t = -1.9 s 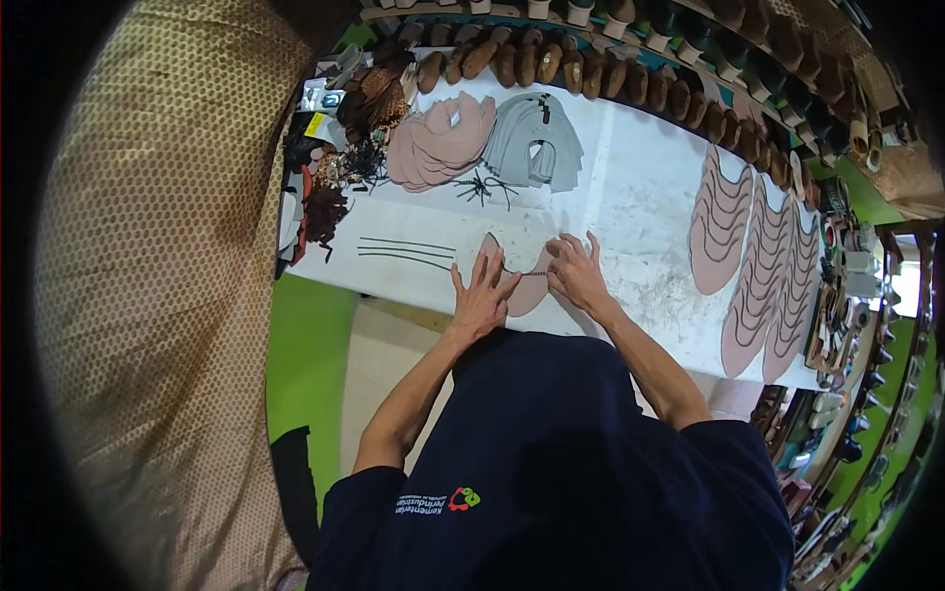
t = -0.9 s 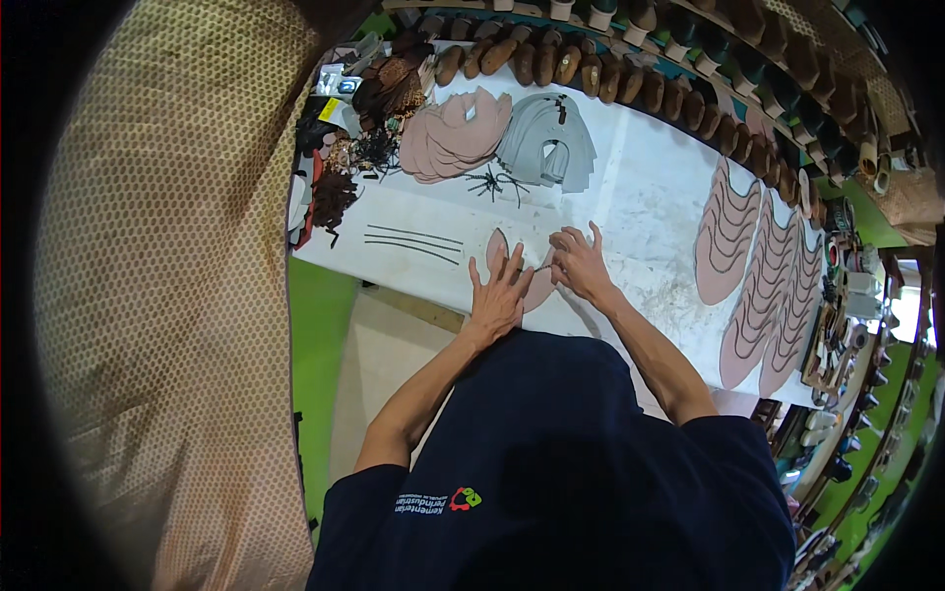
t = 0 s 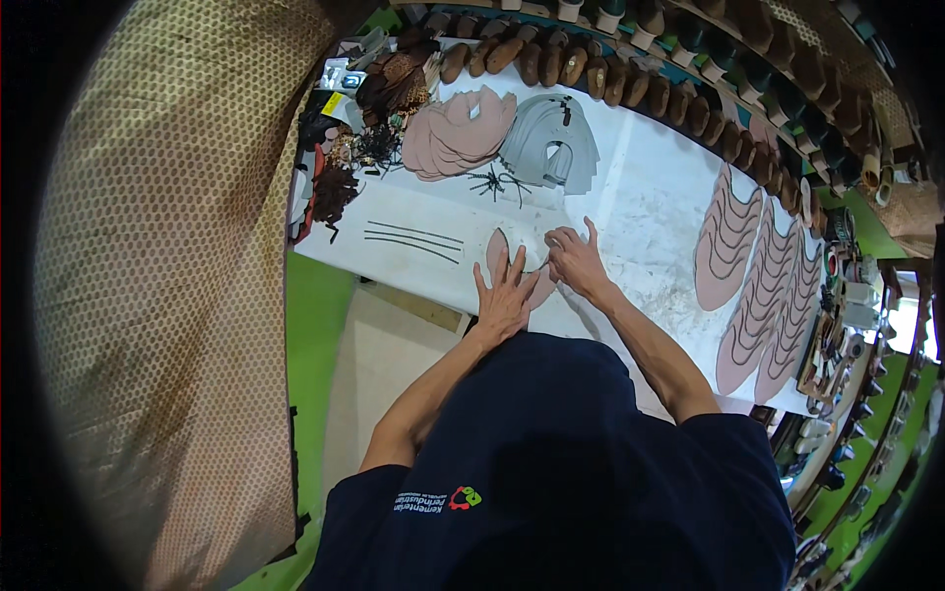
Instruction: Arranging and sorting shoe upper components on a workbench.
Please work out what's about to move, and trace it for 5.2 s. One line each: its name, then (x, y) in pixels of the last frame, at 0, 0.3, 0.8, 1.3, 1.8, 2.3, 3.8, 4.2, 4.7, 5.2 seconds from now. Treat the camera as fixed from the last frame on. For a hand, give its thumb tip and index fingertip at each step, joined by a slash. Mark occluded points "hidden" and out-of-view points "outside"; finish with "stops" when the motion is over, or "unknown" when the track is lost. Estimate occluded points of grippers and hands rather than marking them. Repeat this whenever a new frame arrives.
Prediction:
pink U-shaped shoe upper: (536, 290) (538, 290) (539, 290) (540, 288) (544, 287) (544, 283) (548, 280) stops
thin black trim strip: (536, 269) (532, 271) (536, 270) (536, 270) (533, 272) (536, 269) (543, 258) stops
right hand: (555, 267)/(555, 259) (555, 264)/(553, 255) (554, 260)/(553, 256) (556, 265)/(566, 260) (560, 265)/(564, 262) (559, 246)/(562, 242) (563, 245)/(563, 240) (566, 239)/(561, 228) (562, 239)/(565, 235) (566, 244)/(569, 241)

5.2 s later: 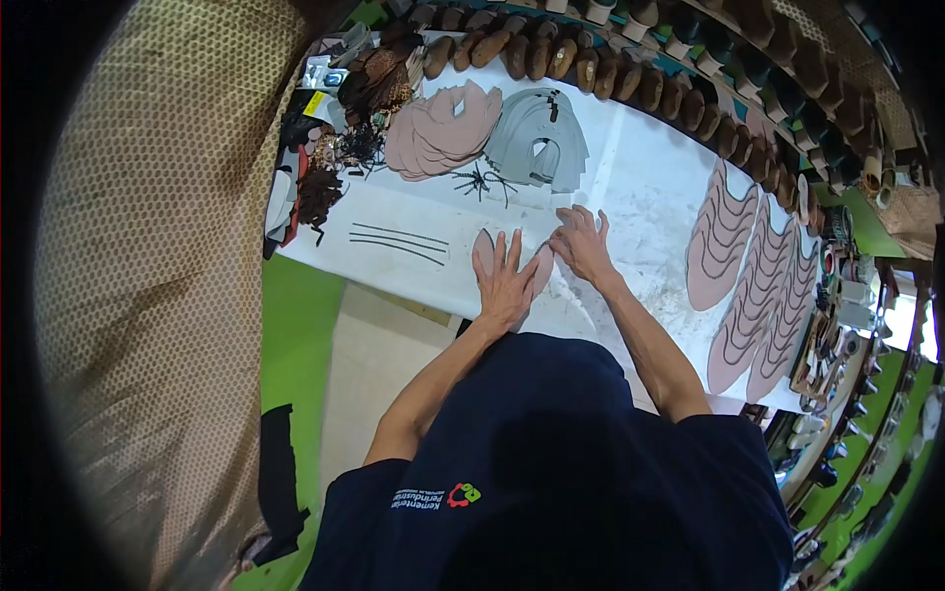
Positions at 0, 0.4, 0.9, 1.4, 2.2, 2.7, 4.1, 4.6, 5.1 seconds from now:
pink U-shaped shoe upper: (537, 279) (537, 279) (538, 278) (537, 278) (537, 278) (538, 276) (514, 293) stops
thin black trim strip: (534, 257) (535, 255) (532, 256) (530, 257) (530, 257) (529, 256) (514, 272) stops
left hand: (531, 280)/(540, 258) (531, 280)/(540, 256) (529, 280)/(539, 253) (527, 279)/(538, 256) (531, 281)/(538, 253) (531, 281)/(537, 252) (496, 294)/(498, 268) (499, 292)/(492, 257) (485, 277)/(460, 246)
right hand: (553, 244)/(557, 240) (551, 240)/(553, 239) (551, 240)/(553, 239) (552, 240)/(555, 237) (551, 240)/(556, 239) (553, 241)/(556, 241) (539, 280)/(530, 261) (527, 291)/(517, 272) (536, 277)/(543, 268)

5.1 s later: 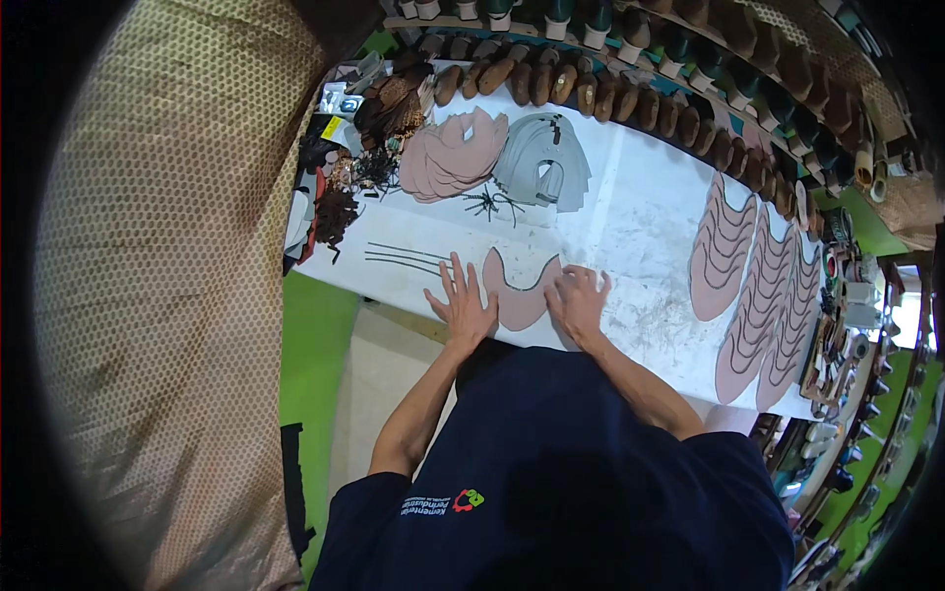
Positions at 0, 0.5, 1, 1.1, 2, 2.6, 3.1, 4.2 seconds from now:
pink U-shaped shoe upper: (520, 307) (520, 309) (542, 311) (549, 317) (666, 377) (696, 331) (696, 322) (694, 320)
thin black trim strip: (520, 290) (522, 290) (545, 295) (553, 302) (680, 370) (711, 319) (711, 309) (709, 306)
left hand: (497, 295)/(472, 265) (491, 282)/(486, 279) (508, 287)/(502, 287) (515, 293)/(509, 293) (638, 339)/(633, 336) (665, 294)/(660, 291) (667, 284)/(663, 282) (661, 282)/(657, 279)
right hand: (546, 293)/(552, 285) (550, 291)/(558, 293) (576, 292)/(581, 292) (584, 296)/(589, 297) (696, 367)/(698, 366) (718, 323)/(720, 323) (719, 312)/(721, 312) (717, 312)/(721, 314)

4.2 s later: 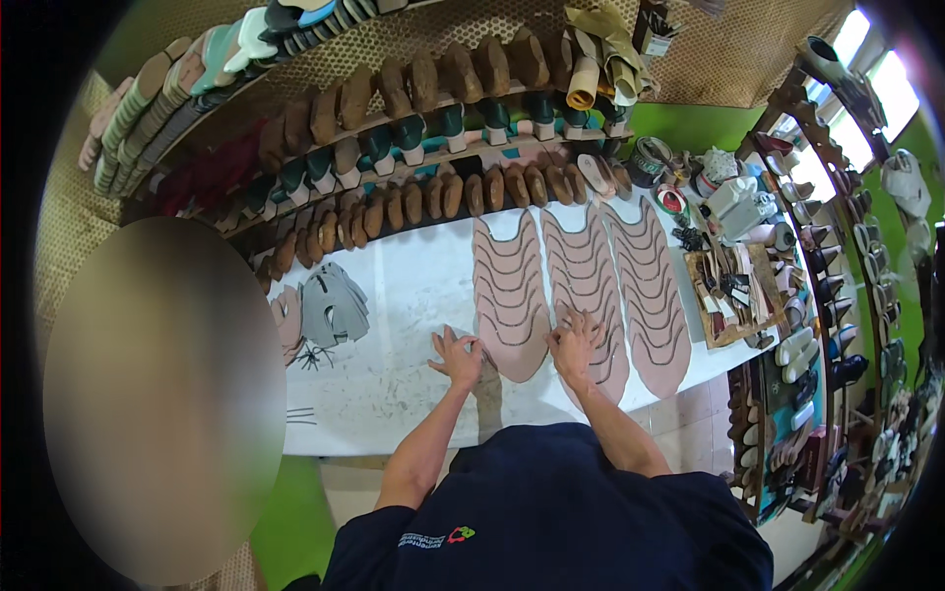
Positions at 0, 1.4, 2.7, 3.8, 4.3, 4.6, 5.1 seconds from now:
pink U-shaped shoe upper: (288, 324) (288, 324) (286, 329) (215, 240) (292, 359) (340, 418) (338, 423)
left hand: (481, 344)/(478, 343) (395, 431)/(374, 412) (316, 378)/(309, 359) (314, 362)/(308, 343) (303, 402)/(288, 377) (324, 432)/(321, 410) (340, 437)/(341, 422)
right hand: (546, 338)/(554, 337) (412, 416)/(413, 407) (311, 338)/(311, 336) (246, 244)/(247, 240) (324, 364)/(325, 362) (367, 433)/(368, 428) (360, 435)/(366, 433)

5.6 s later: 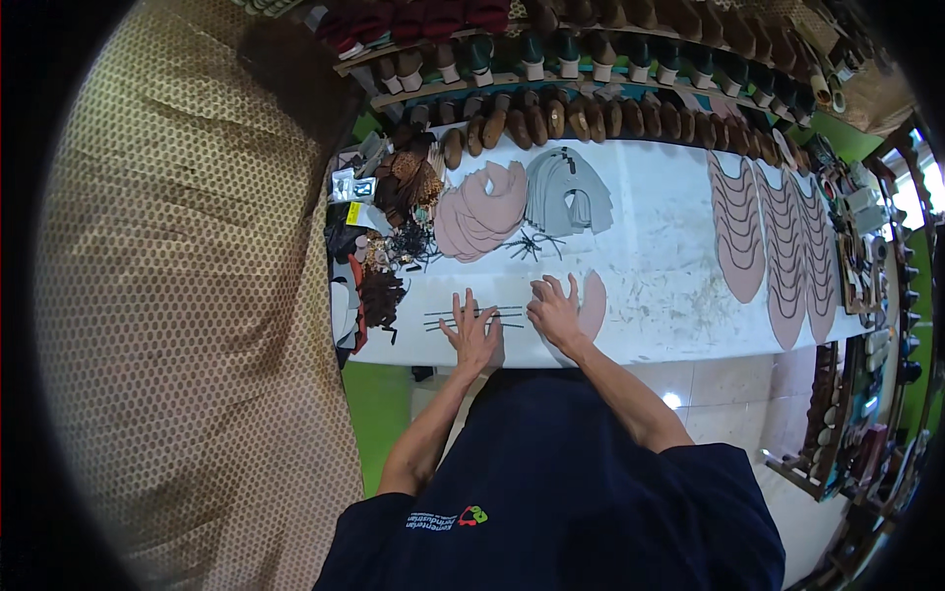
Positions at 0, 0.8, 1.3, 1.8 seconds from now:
thin black trim strip: (481, 309) (458, 310) (567, 319) (582, 320)
left hand: (499, 323)/(495, 312) (516, 314)/(515, 307) unknown
right hand: (530, 313)/(533, 311) (531, 304)/(531, 292) (613, 334)/(622, 328) (639, 336)/(644, 334)

